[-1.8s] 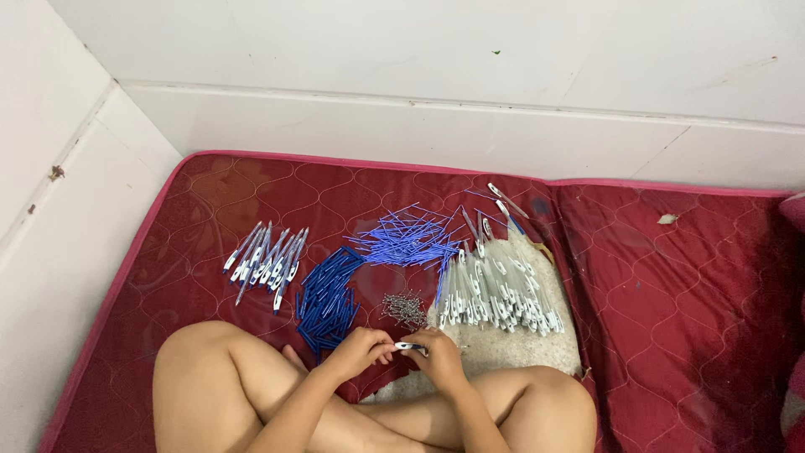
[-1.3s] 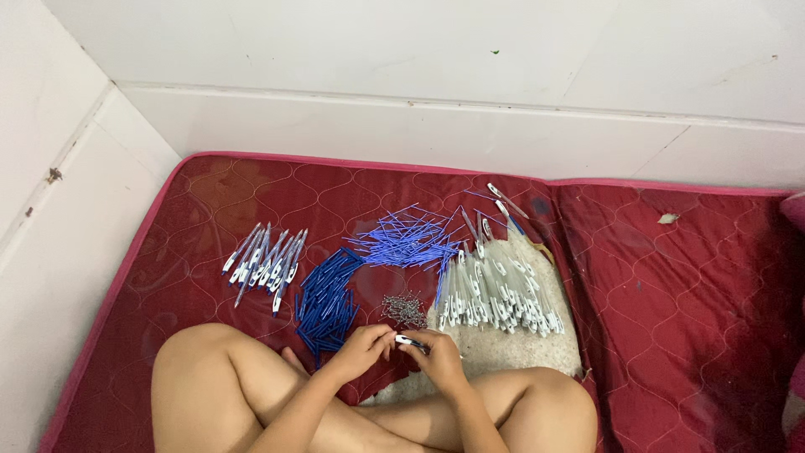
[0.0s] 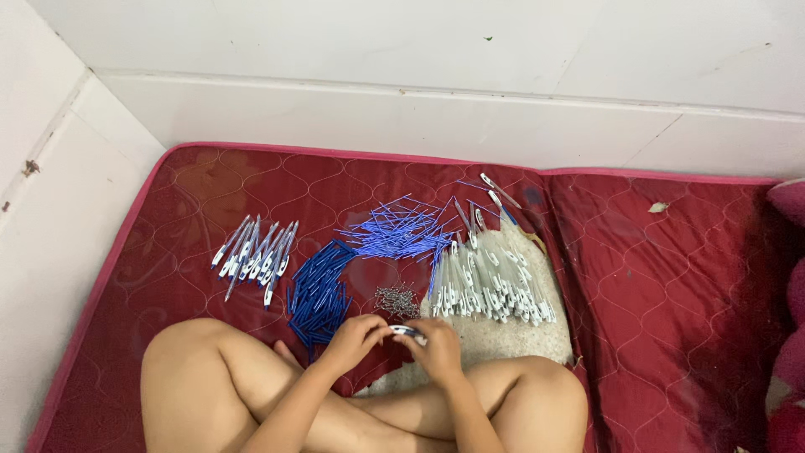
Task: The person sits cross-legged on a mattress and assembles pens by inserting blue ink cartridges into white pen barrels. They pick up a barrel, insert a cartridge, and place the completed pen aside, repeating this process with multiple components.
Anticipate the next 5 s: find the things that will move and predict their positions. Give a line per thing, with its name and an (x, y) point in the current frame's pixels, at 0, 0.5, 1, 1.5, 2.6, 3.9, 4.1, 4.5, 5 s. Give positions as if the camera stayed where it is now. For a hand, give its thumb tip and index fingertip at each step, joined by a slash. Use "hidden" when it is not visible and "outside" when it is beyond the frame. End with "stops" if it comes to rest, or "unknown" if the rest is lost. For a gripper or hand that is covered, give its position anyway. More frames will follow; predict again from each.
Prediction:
clear pen with white clip and blue insert: (414, 333) (410, 332) (408, 334) (407, 336) (275, 229) hidden hidden hidden hidden
clear pen barrel with white clip: hidden hidden hidden hidden hidden (456, 301) (459, 314) (454, 332) (410, 351)
small metal spring: hidden hidden hidden hidden hidden hidden hidden (389, 304) (374, 318)
left hand: (390, 329)/(388, 338) (384, 321)/(390, 324) (384, 329)/(387, 330) (385, 322)/(380, 342) (260, 244)/(261, 245) (415, 325)/(417, 316) (423, 323)/(419, 311) (390, 305)/(387, 302) (370, 318)/(371, 314)
right hand: (393, 338)/(403, 324) (401, 337)/(406, 330) (401, 339)/(402, 329) (397, 339)/(399, 329) (428, 319)/(439, 310) (455, 309)/(459, 292) (454, 313)/(454, 304) (450, 326)/(443, 319) (399, 353)/(397, 334)

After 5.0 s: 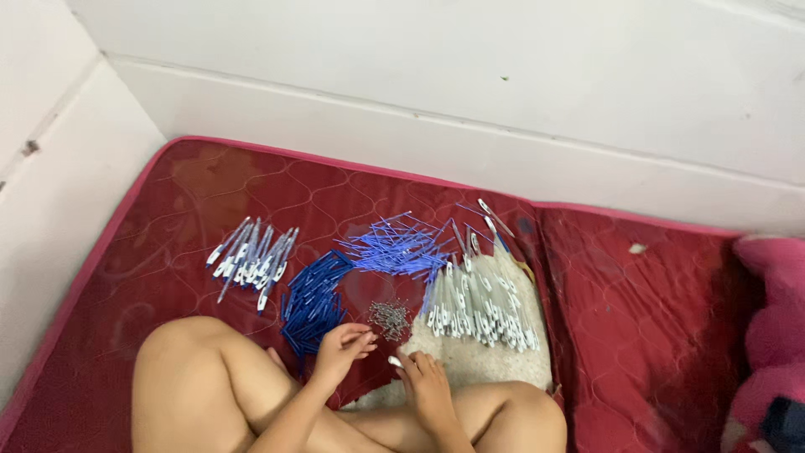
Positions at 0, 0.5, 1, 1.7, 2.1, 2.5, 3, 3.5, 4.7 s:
clear pen barrel with white clip: (407, 369) (433, 340) (433, 336) (423, 338) (408, 344) (412, 339) (404, 344) (402, 343) (408, 333)
left hand: (370, 333)/(371, 328) (381, 330)/(378, 328) (377, 333)/(374, 337) (381, 334)/(379, 333) (381, 336)/(384, 334) (386, 333)/(387, 336) (374, 327)/(378, 327) (378, 326)/(382, 324) (384, 329)/(388, 317)
right hand: (397, 369)/(396, 350) (416, 332)/(431, 326) (417, 326)/(428, 317) (417, 335)/(418, 331) (389, 341)/(386, 335) (391, 342)/(390, 327) (386, 348)/(387, 342) (386, 340)/(381, 333) (396, 330)/(390, 328)

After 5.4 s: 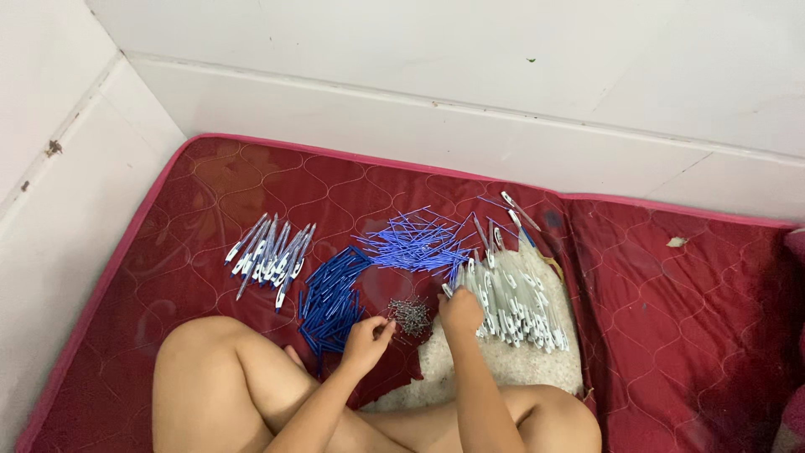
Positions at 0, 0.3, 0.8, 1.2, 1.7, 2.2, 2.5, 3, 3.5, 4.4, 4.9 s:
clear pen barrel with white clip: (454, 301) (451, 299) (425, 343) (440, 346) (442, 347) (441, 348) (435, 357) (431, 360) (437, 351) (446, 341) (447, 342)
thin blue ink cartridge: (453, 277) (451, 278) (407, 346) (409, 333) (407, 333) (406, 334) (403, 344) (401, 343) (412, 334) (424, 320) (423, 321)
dark blue plastic pen tube: hidden hidden hidden hidden hidden hidden hidden hidden (336, 312) (395, 320) (396, 321)
left hand: (396, 321)/(392, 335) (396, 322)/(390, 336) (409, 334)/(412, 326) (403, 334)/(412, 331) (398, 334)/(407, 327) (399, 334)/(406, 327) (410, 344)/(412, 337) (377, 305)/(382, 310) (361, 320)/(355, 315) (387, 323)/(392, 329) (386, 322)/(390, 330)
right hand: (438, 295)/(455, 298) (445, 300)/(454, 301) (406, 342)/(413, 350) (429, 344)/(420, 330) (428, 343)/(422, 330) (426, 343)/(421, 330) (414, 354)/(409, 341) (416, 354)/(405, 342) (425, 347)/(415, 333) (437, 334)/(427, 320) (437, 334)/(427, 323)

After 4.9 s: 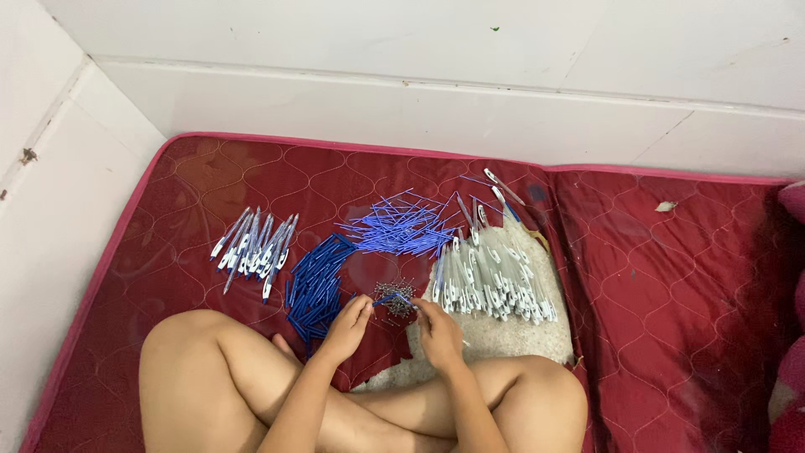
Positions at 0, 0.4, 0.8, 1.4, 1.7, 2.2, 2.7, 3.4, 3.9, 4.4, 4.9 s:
clear pen barrel with white clip: (431, 318) (432, 312) (425, 325) (420, 330) (418, 332) (417, 331) (411, 332) (402, 315) (252, 249) stops
dark blue plastic pen tube: (380, 302) (384, 307) (391, 320) (404, 329) (405, 332) (406, 330) (405, 331) (398, 314) hidden hidden hidden
clear pen barrel with white clip: hidden hidden hidden hidden hidden hidden hidden hidden hidden (444, 288) (478, 306)
left hand: (370, 304)/(375, 312) (368, 309)/(371, 310) (381, 320)/(383, 321) (393, 326)/(393, 331) (392, 324)/(380, 341) (392, 317)/(380, 342) (389, 321)/(375, 333) (379, 309)/(382, 310) (244, 254)/(223, 252) (340, 286)/(339, 285) (355, 304)/(349, 295)
right hand: (421, 312)/(411, 302) (422, 314)/(411, 309) (407, 325)/(398, 312) (398, 335)/(396, 322) (399, 337)/(394, 323) (397, 333)/(392, 316) (398, 336)/(399, 329) (392, 339)/(405, 311) (431, 311)/(439, 306) (434, 302)/(443, 307) (471, 299)/(471, 293)

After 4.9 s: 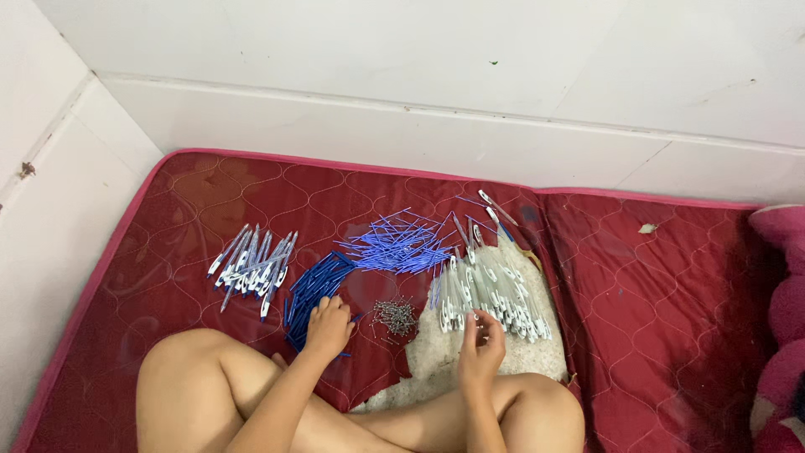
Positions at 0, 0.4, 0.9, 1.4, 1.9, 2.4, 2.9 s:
clear pen barrel with white clip: (479, 325) (433, 342) (427, 354) (426, 353) (425, 351) (424, 351) (434, 319)
dark blue plastic pen tube: (342, 320) (369, 332) (376, 338) (380, 343) (381, 342) (382, 342) (372, 313)
left hand: (355, 322)/(348, 313) (385, 338)/(381, 323) (388, 345)/(381, 341) (391, 350)/(390, 345) (392, 349)/(389, 347) (394, 349)/(388, 348) (387, 311)/(385, 313)
right hand: (473, 318)/(472, 312) (419, 337)/(417, 331) (410, 357)/(392, 338) (408, 354)/(396, 338) (407, 354)/(393, 338) (405, 354)/(391, 340) (417, 316)/(419, 313)

